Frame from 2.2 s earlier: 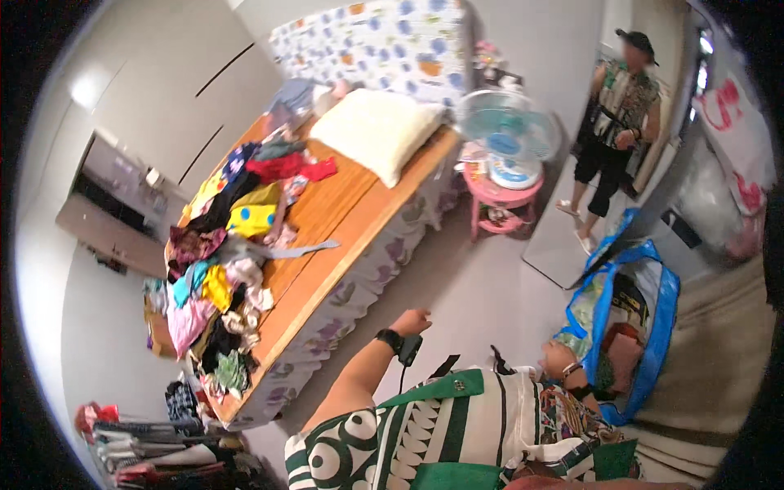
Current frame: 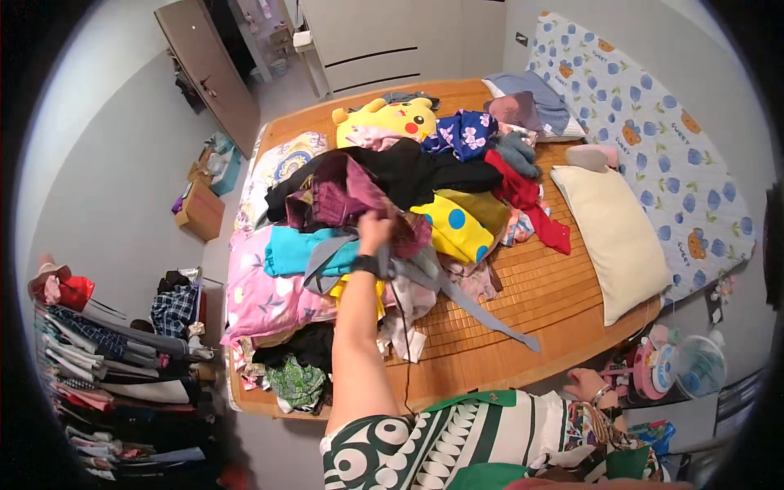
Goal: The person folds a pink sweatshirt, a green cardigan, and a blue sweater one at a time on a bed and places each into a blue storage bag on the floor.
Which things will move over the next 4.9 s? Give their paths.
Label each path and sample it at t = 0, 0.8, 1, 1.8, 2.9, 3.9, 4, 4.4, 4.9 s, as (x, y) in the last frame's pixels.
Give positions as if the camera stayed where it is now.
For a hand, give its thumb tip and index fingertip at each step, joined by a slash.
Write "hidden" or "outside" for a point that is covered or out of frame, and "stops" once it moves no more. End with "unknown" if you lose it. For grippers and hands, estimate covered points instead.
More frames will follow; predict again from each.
purple patterned striped garment: (349, 200) (547, 326) (564, 326) (566, 348) (494, 320) (330, 215) stops
navy floral garment: (463, 135) (463, 135) (463, 135) (463, 135) (463, 135) (454, 145) (459, 147) (383, 157) (431, 148)
left hand: (387, 218)/(383, 216) (444, 344)/(435, 323) (459, 344)/(445, 320) (465, 335)/(440, 330) (471, 318)/(476, 298) (460, 191)/(467, 171) (457, 194)/(465, 175) (323, 179)/(316, 160) (503, 158)/(500, 137)
right hand: (566, 387)/(571, 375) (596, 296)/(582, 297) (626, 304)/(611, 304) (662, 356)/(654, 336) (527, 334)/(517, 301) unknown

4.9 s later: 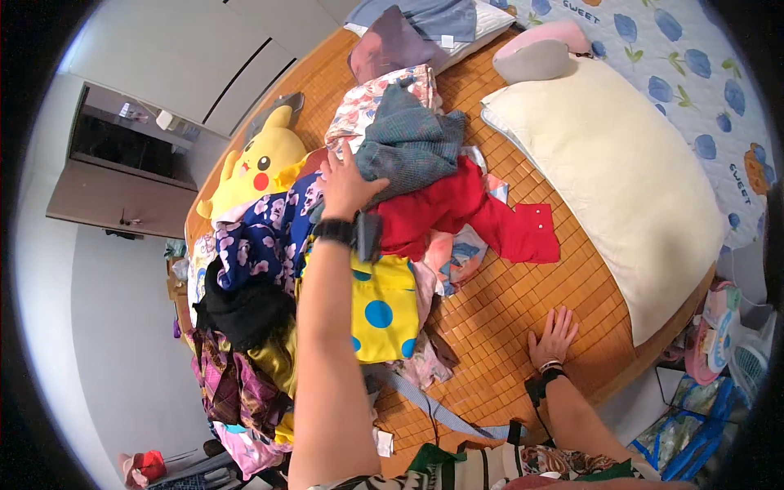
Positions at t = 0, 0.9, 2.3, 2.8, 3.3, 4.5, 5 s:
blue-gray knit sweater: (408, 145) (473, 396) (480, 418) (488, 364) (483, 359) (533, 406) (491, 472)
left hand: (374, 175)/(347, 147) (453, 460)/(458, 451) (374, 466)/(369, 458) (438, 431)/(419, 410) (429, 398)/(409, 384) (441, 414)/(436, 403) outside
right hand: (534, 331)/(556, 307) (517, 371)/(522, 350) (596, 457)/(603, 448) (591, 387)/(597, 363) (599, 372)/(584, 357) (634, 380)/(639, 367) (708, 417)/(718, 405)

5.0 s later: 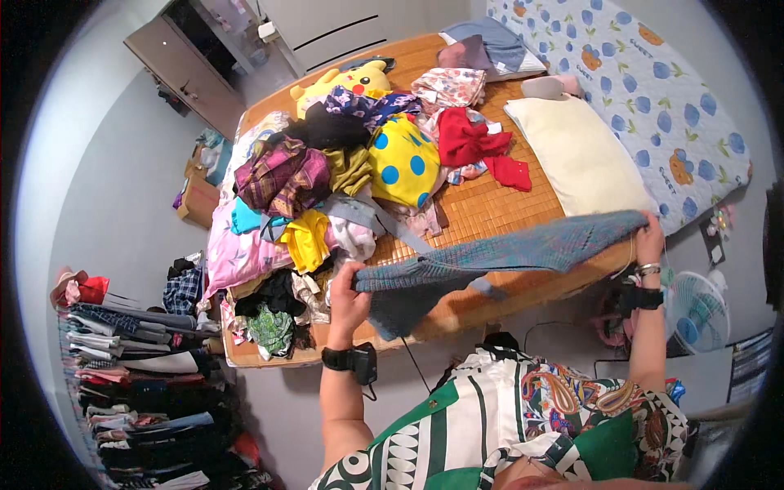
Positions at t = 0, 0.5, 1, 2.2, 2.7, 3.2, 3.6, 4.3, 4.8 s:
blue-gray knit sweater: (490, 263) (512, 283) (468, 236) stops
left hand: (366, 282)/(363, 270) (360, 281)/(348, 279) (409, 273)/(397, 269) (462, 327)/(457, 329) (454, 332)/(448, 325) (451, 326)/(443, 321) (452, 326)/(445, 322) (428, 320)/(419, 318) (420, 319)/(405, 320)
right hand: (642, 226)/(643, 210) (665, 196)/(667, 183) (552, 219)/(558, 203) (565, 280)/(567, 282) (648, 302)/(658, 297) (659, 295)/(662, 295) (654, 299)/(662, 296) (555, 317)/(555, 310) (528, 258)/(540, 245)

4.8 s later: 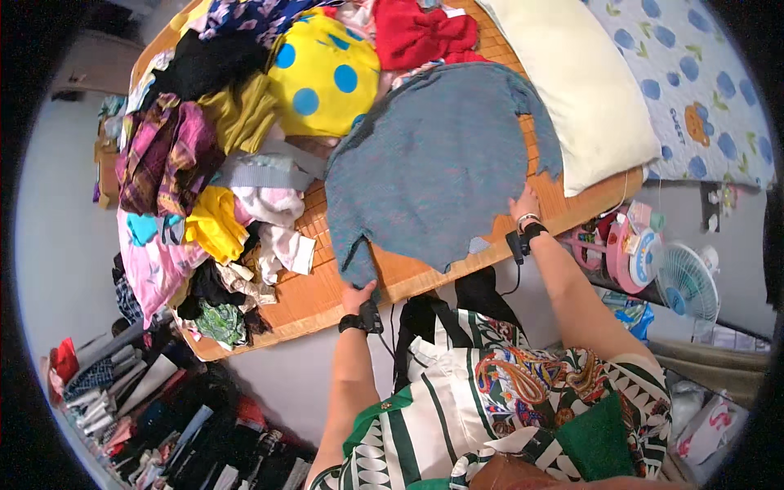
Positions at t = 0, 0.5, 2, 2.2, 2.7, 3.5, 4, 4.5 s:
blue-gray knit sweater: (431, 165) (439, 177) (444, 197) (445, 197) (475, 185) (482, 184) (480, 181) (450, 172)
left hand: (373, 280)/(355, 278) (275, 286)/(271, 282) (409, 294)/(396, 288) (412, 291)/(395, 285) (466, 281)/(463, 263) (473, 274)/(455, 259) (438, 280)/(431, 276) (442, 281)/(434, 274)
right hand: (510, 197)/(526, 181) (520, 233)/(522, 228) (473, 163)/(480, 138) (474, 158)/(476, 144) (544, 76)/(547, 66) (532, 195)/(525, 166) (453, 46)/outside (471, 73)/(466, 20)

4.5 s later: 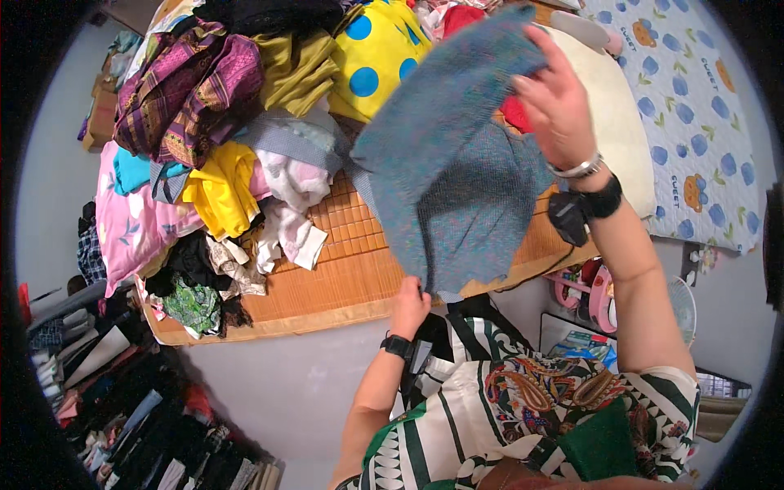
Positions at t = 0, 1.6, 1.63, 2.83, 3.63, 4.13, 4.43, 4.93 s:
blue-gray knit sweater: (453, 178) (454, 208) (462, 203) (464, 207) (450, 204) (445, 215) (462, 203) (464, 205)
left hand: (424, 288)/(417, 279) (421, 290)/(411, 276) (434, 289)/(425, 273) (488, 272)/(483, 269) (454, 293)/(454, 284) (415, 279)/(396, 268) (428, 279)/(420, 272) (504, 298)/(504, 273)
right hand: (518, 78)/(520, 30) (556, 205)/(569, 193) (566, 211)/(578, 200) (629, 154)/(619, 156) (564, 193)/(542, 180) (549, 208)/(555, 195) (443, 202)/(450, 190) (511, 254)/(499, 245)

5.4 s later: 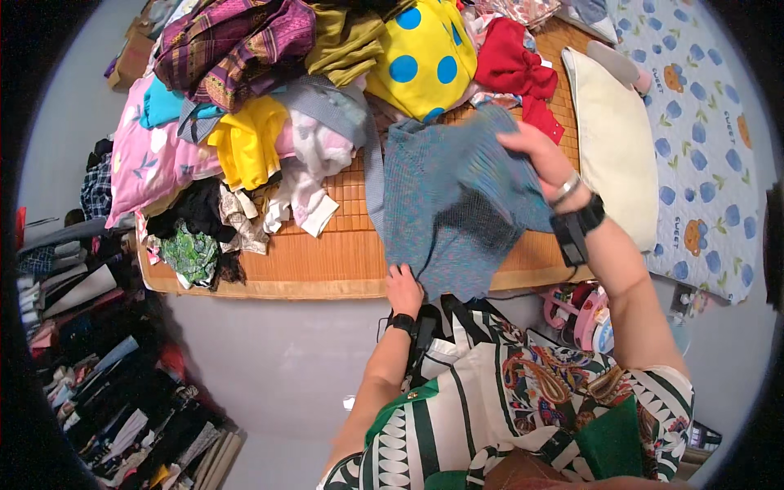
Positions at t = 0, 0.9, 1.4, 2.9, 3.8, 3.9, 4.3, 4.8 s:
blue-gray knit sweater: (456, 202) (453, 205) (450, 205) (454, 202) (449, 205) (449, 202) (453, 203) (423, 200)
left hand: (415, 280)/(403, 266) (393, 283)/(392, 268) (400, 272)/(402, 267) (404, 283)/(404, 250) (422, 187)/(423, 165) (415, 168)/(418, 143) (442, 219)/(469, 202) (384, 270)/(371, 251)
right hand: (502, 133)/(482, 123) (522, 180)/(517, 171) (463, 224)/(463, 198) (573, 217)/(582, 216) (472, 270)/(488, 258) (472, 270)/(483, 260) (436, 296)/(434, 274) (463, 261)/(470, 253)

